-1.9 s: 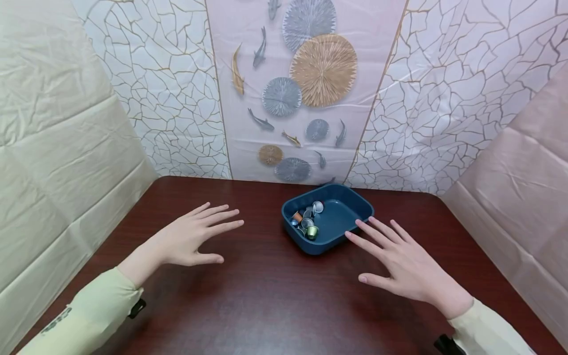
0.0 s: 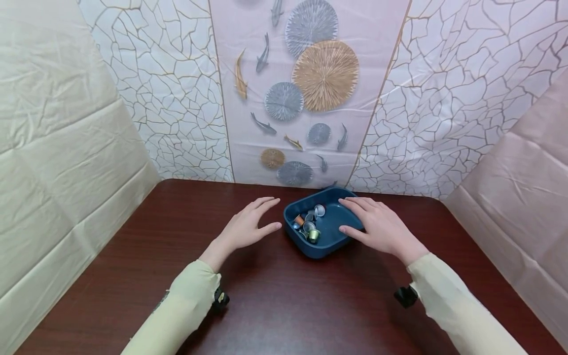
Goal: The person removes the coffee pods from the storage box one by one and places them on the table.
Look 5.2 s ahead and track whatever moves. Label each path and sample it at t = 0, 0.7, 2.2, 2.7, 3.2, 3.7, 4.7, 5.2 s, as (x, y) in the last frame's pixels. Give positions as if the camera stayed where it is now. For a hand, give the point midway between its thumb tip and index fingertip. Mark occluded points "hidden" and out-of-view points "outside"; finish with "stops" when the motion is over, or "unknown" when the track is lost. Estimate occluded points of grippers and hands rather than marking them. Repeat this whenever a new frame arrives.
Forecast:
dark teal storage box: (329, 222) (329, 222) (327, 223) (326, 224) (324, 228) (319, 233) (309, 242) (298, 248)
black coffee pod: (310, 228) (310, 228) (309, 227) (308, 228) (302, 231) (295, 234) (282, 241) (272, 245)
gray-brown coffee pod: (304, 234) (304, 234) hidden hidden hidden (286, 240) (270, 248) (260, 249)
green coffee pod: (313, 237) (313, 237) (313, 236) (311, 237) (305, 239) (297, 244) (282, 252) (270, 255)
left hand: (286, 211) (290, 214) (297, 223) (297, 224) (290, 224) (281, 227) (266, 234) (255, 236)
right hand: (345, 214) (341, 208) (331, 209) (326, 205) (320, 209) (315, 217) (302, 223) (289, 227)

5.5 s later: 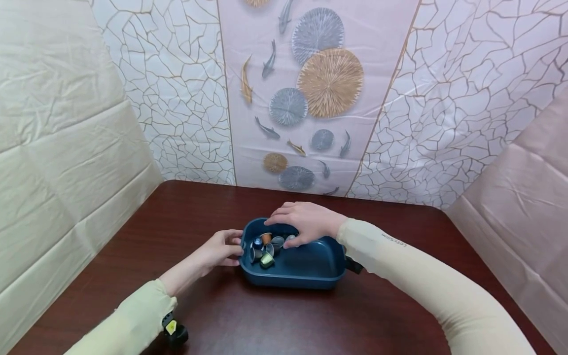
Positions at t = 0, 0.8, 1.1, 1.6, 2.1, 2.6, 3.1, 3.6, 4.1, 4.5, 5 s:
dark teal storage box: (293, 253) (275, 256) (268, 258) (261, 258) (260, 258) (260, 258) (260, 258) (257, 258) (252, 258) stops
black coffee pod: (269, 250) (253, 251) (247, 252) (243, 252) (244, 252) (243, 250) (247, 239) (256, 215) (282, 203) (300, 206) (313, 212)
gray-brown coffee pod: (257, 254) (239, 255) (233, 256) (227, 255) (226, 256) (226, 256) (226, 256) (223, 256) (218, 257) stops
green coffee pod: (266, 261) (249, 262) (242, 263) (236, 263) (235, 263) (235, 263) (235, 263) (233, 264) (228, 264) stops
left hand: (251, 240) (233, 238) (227, 238) (221, 240) (221, 240) (220, 240) (220, 240) (218, 240) (212, 241) stops
right hand: (280, 235) (260, 241) (254, 245) (250, 252) (248, 256) (247, 253) (249, 243) (259, 216) (286, 204) (303, 207) (316, 213)

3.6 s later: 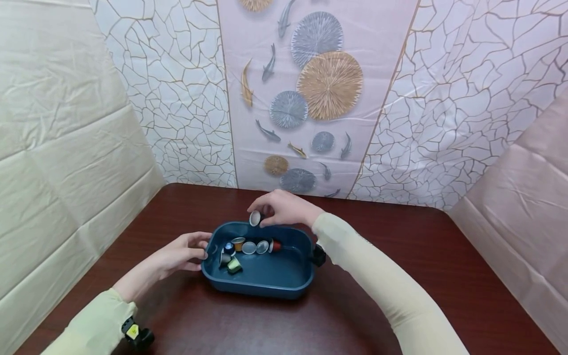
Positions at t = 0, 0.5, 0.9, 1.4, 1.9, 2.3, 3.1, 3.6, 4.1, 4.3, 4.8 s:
black coffee pod: (257, 218) (283, 205) (301, 208) (314, 214) (315, 228) (316, 232) stops
right hand: (260, 219) (287, 206) (304, 209) (317, 216) (317, 228) (319, 233) (320, 236) (317, 234) (318, 231) (319, 227) (309, 213)

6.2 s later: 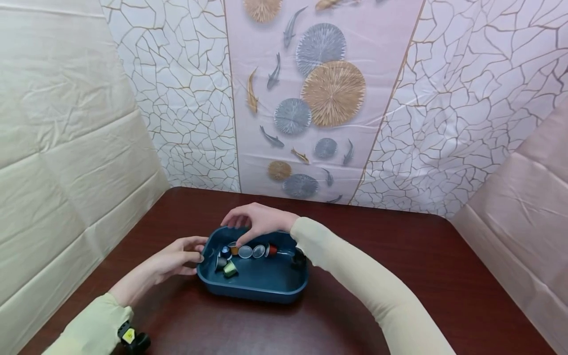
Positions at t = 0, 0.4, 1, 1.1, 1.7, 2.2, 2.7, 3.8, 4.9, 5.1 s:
gray-brown coffee pod: (221, 263) (221, 263) (223, 262) (225, 263) (226, 263) (224, 261) (226, 250) (238, 233) (287, 223) (293, 224)
right hand: (236, 234) (223, 254) (223, 266) (223, 267) (227, 266) (227, 263) (229, 251) (240, 237) (288, 224) (295, 225)

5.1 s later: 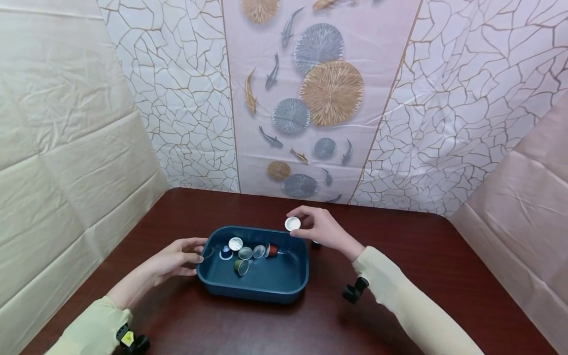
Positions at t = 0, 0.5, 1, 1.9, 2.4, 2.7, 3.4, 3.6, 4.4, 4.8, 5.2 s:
gray-brown coffee pod: (293, 224) (304, 229) (315, 234) (318, 254) stops
right hand: (294, 225) (306, 228) (316, 234) (320, 253) (321, 255) (321, 255) (321, 254) (320, 253) (325, 241) (316, 231) (300, 226)

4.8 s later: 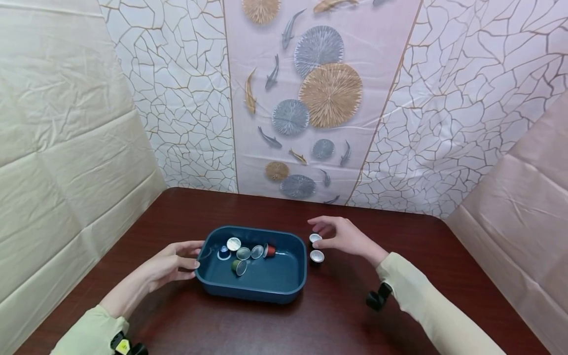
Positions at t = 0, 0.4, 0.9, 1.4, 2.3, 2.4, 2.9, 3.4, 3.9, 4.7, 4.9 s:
green coffee pod: (240, 267) (240, 267) (240, 267) (240, 267) (240, 267) (240, 267) (237, 267) (239, 266) (243, 259) (257, 240) (261, 235)
right hand: (314, 232) (299, 226) (276, 224) (258, 230) (239, 259) (239, 263) (240, 268) (240, 266) (244, 258) (259, 241) (263, 234)

